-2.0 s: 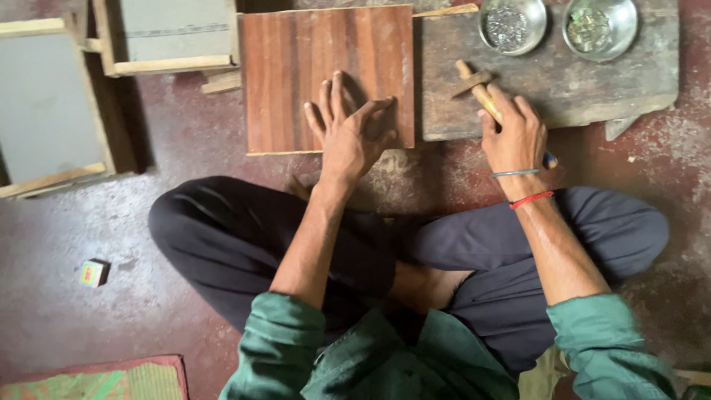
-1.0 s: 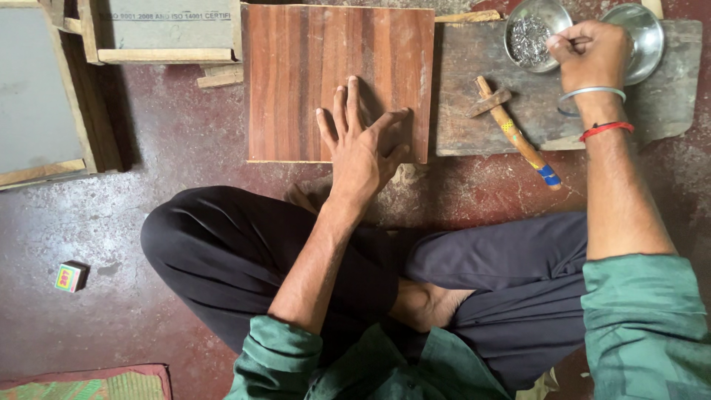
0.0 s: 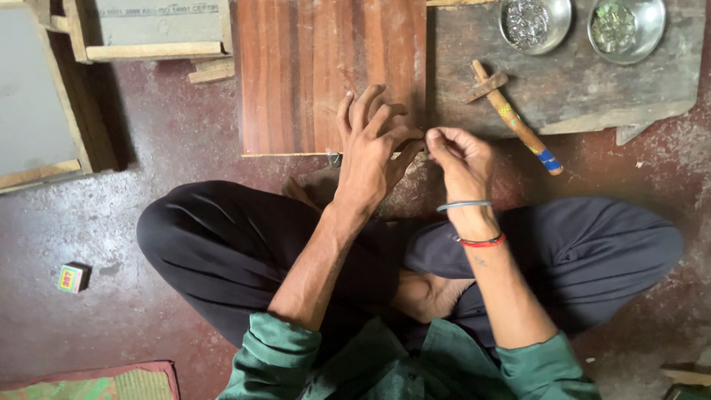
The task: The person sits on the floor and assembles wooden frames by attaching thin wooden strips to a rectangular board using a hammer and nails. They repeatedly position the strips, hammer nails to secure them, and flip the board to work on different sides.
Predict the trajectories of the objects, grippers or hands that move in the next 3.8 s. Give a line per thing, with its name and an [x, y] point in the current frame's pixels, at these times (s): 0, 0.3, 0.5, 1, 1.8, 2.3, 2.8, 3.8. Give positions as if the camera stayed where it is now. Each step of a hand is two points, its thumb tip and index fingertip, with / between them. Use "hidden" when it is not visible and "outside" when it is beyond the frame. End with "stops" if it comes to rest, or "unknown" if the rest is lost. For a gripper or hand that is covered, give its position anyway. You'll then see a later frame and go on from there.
small hammer with blue-taped wooden handle: [512, 118] [512, 118] [512, 118] [512, 118] [512, 118] [511, 116] [490, 95] [453, 84]
small metal nail: [425, 137] [420, 140] [421, 143] [428, 148] [411, 95] [422, 75] [422, 74] [417, 77]
left hand: [419, 151]/[418, 136] [418, 155]/[416, 143] [417, 156]/[418, 145] [418, 160]/[418, 147] [405, 101]/[397, 101] [423, 82]/[416, 73] [419, 82]/[413, 76] [412, 87]/[407, 77]
right hand: [427, 135]/[425, 133] [425, 138]/[423, 137] [426, 147]/[427, 141] [430, 152]/[443, 141] [499, 120]/[512, 100] [487, 114]/[503, 95] [486, 98]/[491, 88] [446, 79]/[446, 73]

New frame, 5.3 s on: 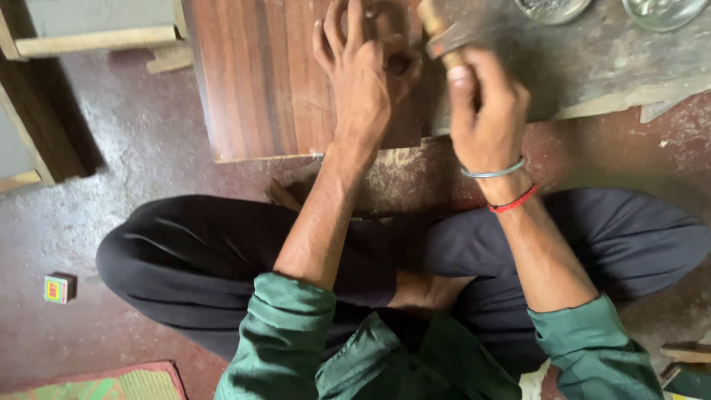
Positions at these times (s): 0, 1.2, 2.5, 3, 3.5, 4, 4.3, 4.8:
small hammer with blue-taped wooden handle: [460, 71] [472, 71] [468, 68] [453, 76] [459, 63] [479, 75] [484, 69] [452, 76]
left hand: [416, 65]/[408, 54] [421, 94]/[406, 26] [427, 88]/[396, 14] [423, 93]/[395, 19] [421, 93]/[390, 19] [423, 88]/[394, 17] [422, 89]/[391, 17] [422, 92]/[388, 21]
right hand: [460, 68]/[461, 56] [463, 65]/[486, 10] [460, 66]/[477, 17] [449, 65]/[452, 17] [455, 63]/[465, 18] [469, 73]/[481, 41] [475, 62]/[495, 20] [451, 61]/[457, 12]

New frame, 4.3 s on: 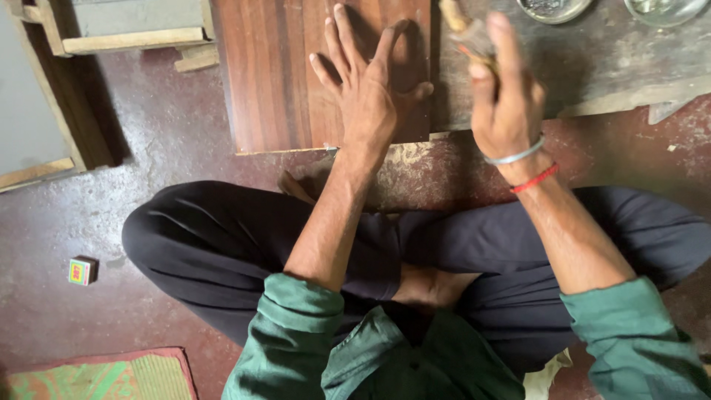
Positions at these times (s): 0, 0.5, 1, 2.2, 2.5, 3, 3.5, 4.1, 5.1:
small hammer with blue-taped wooden handle: [484, 64] [455, 74] [454, 63] [507, 84] [490, 82] stops
reddish-brown wood-grain board: [324, 58] [324, 58] [324, 58] [324, 58] [324, 58] [318, 36] [304, 35] [438, 86] outside
short thin wooden strip: hidden hidden hidden hidden hidden hidden hidden [225, 92] [214, 76]
left hand: [429, 91]/[400, 22] [429, 93]/[397, 26] [427, 91]/[395, 22] [419, 89]/[383, 39] [323, 143]/[292, 126] [379, 107]/[384, 106] [349, 132]/[335, 130] [392, 217]/[387, 205] [7, 283]/outside
right hand: [478, 60]/[494, 19] [455, 61]/[460, 15] [450, 58]/[453, 4] [497, 87]/[515, 56] [511, 108]/[543, 80] [513, 135]/[532, 123] [474, 132]/[479, 123] [415, 173]/[392, 158] [223, 98]/[208, 86]

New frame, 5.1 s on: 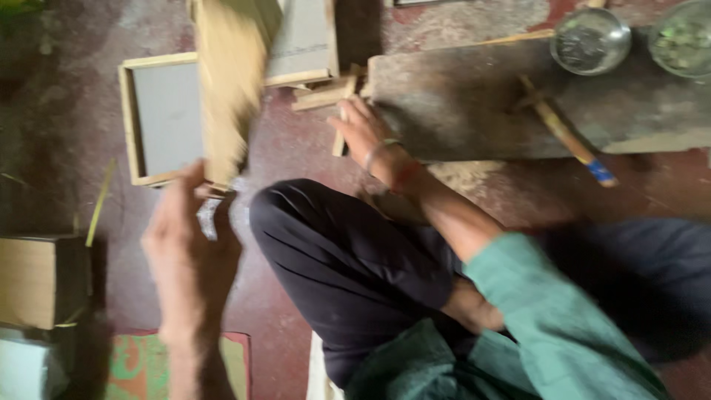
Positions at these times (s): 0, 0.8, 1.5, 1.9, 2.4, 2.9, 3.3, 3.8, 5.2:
reddish-brown wood-grain board: [233, 78] [357, 112] [399, 156] [413, 149] [431, 110] [422, 104] [433, 102] [432, 106] [432, 99]
short thin wooden strip: [345, 111] [573, 111] [567, 219] [548, 186] [504, 140] [490, 137] [499, 133] [501, 133] hidden
left hand: [225, 195]/[206, 168] [168, 94]/[209, 68] [256, 127]/[295, 101] [259, 102]/[304, 81] [391, 47]/outside [436, 188]/[442, 188] [440, 179]/[449, 188] [443, 183]/[450, 182] [469, 163]/[467, 159]
right hand: [345, 129]/[337, 120] [548, 96]/[573, 67] [548, 187]/[551, 155] [533, 159]/[542, 127] [509, 91]/[506, 93] [499, 101]/[505, 96] [484, 155]/[476, 148] [477, 155]/[470, 149] [488, 133]/[506, 107]

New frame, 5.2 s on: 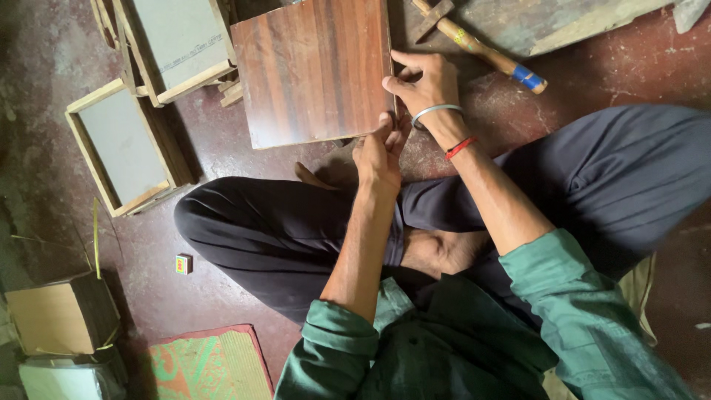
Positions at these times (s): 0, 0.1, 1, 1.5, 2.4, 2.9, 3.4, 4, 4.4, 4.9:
left hand: [385, 116]/[386, 114] [385, 115]/[386, 111] [387, 120]/[383, 123] [366, 191]/[360, 176] [388, 121]/[364, 64] [397, 122]/[373, 64] [390, 134]/[368, 71] [390, 113]/[368, 49] [381, 112]/[371, 44] [383, 113]/[371, 30]
right hand: [388, 81]/[396, 48] [386, 79]/[395, 46] [386, 86]/[391, 54] [389, 81]/[396, 56] [402, 105]/[399, 85] [387, 98]/[393, 74] [394, 103]/[396, 83] [411, 110]/[415, 93] [405, 113]/[404, 97] [410, 110]/[400, 115]

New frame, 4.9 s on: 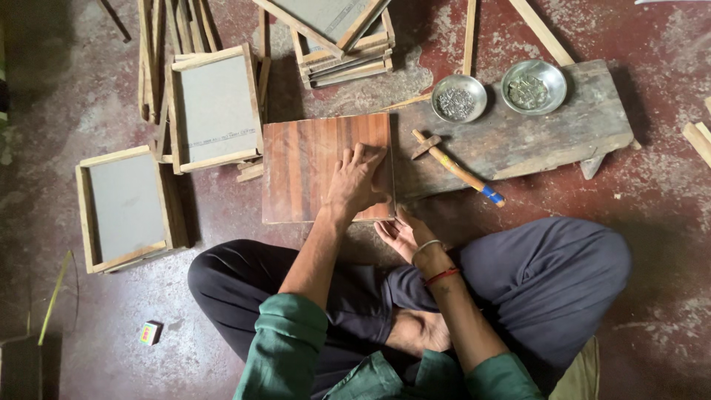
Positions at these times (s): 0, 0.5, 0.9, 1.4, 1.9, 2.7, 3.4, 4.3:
left hand: [384, 205]/[383, 147] [382, 203]/[383, 146] [384, 205]/[383, 146] [383, 203]/[383, 145] [383, 203]/[384, 145] [383, 206]/[386, 147] [381, 213]/[385, 132] [385, 217]/[383, 134]
right hand: [401, 207]/[391, 211] [396, 201]/[385, 207] [396, 200]/[383, 206] [396, 202]/[383, 208] [395, 203]/[381, 207] [393, 207]/[383, 211] [392, 140]/[398, 130] [396, 141]/[397, 136]

